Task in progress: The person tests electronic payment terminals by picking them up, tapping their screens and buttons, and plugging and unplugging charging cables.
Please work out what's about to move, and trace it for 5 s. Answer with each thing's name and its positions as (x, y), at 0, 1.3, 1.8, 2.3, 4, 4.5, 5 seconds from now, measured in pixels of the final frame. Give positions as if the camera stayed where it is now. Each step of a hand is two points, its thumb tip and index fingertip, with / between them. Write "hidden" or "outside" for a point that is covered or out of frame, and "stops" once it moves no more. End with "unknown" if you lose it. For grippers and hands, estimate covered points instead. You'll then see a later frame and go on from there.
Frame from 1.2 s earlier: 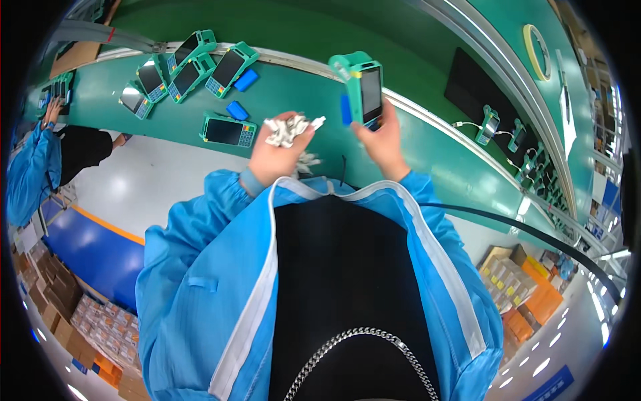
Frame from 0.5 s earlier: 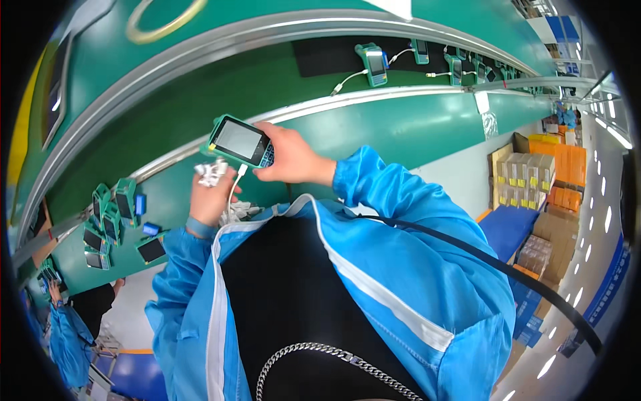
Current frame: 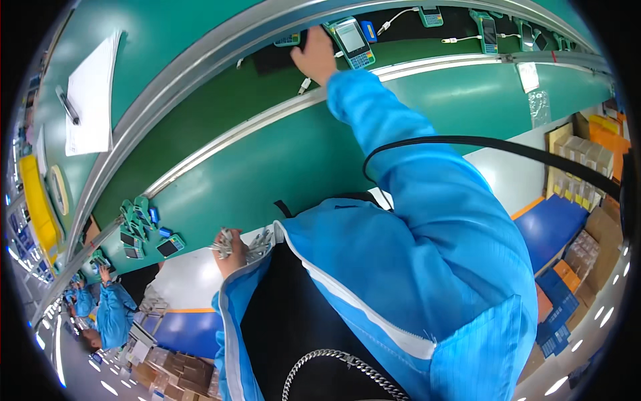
bundle of white charging cables: (228, 244) (294, 221) (299, 224) (312, 240) (335, 215) (315, 229) (226, 290)
green payment terminal: (431, 15) (431, 15) (431, 15) hidden hidden (336, 124) (214, 280)
left hand: (234, 232)/(234, 232) (307, 213)/(292, 206) (314, 215)/(298, 208) (321, 235)/(303, 229) (345, 215)/(328, 201) (323, 216)/(319, 218) (235, 293)/(221, 279)
right hand: (297, 51)/(311, 29) (426, 36)/(435, 20) (421, 48)/(435, 30) (418, 8)/(412, 2) (437, 8)/(441, 3) (362, 170)/(360, 101) (248, 284)/(218, 261)

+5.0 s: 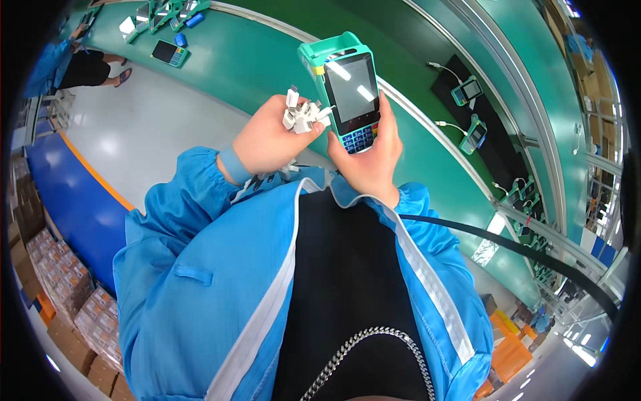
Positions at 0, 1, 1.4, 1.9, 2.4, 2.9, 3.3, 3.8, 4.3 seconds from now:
bundle of white charging cables: (302, 116) (265, 127) (272, 117) (263, 46) (265, 60) (284, 87) (293, 114) (304, 118) (297, 121)
green payment terminal: (347, 92) (433, 86) stops
left hand: (323, 126)/(311, 104) (280, 122)/(274, 122) (289, 114)/(284, 113) (289, 37)/(286, 42) (280, 58)/(291, 58) (296, 89)/(292, 90) (307, 120)/(304, 117) (317, 122)/(313, 118) (308, 125)/(305, 120)
right hand: (335, 136)/(383, 92) (443, 105)/(459, 106) (444, 103)/(458, 103) (244, 102)/(246, 83) (236, 118)/(241, 106) (412, 121)/(411, 122) (416, 106)/(416, 110) (418, 105)/(416, 106) (450, 112)/(464, 108)

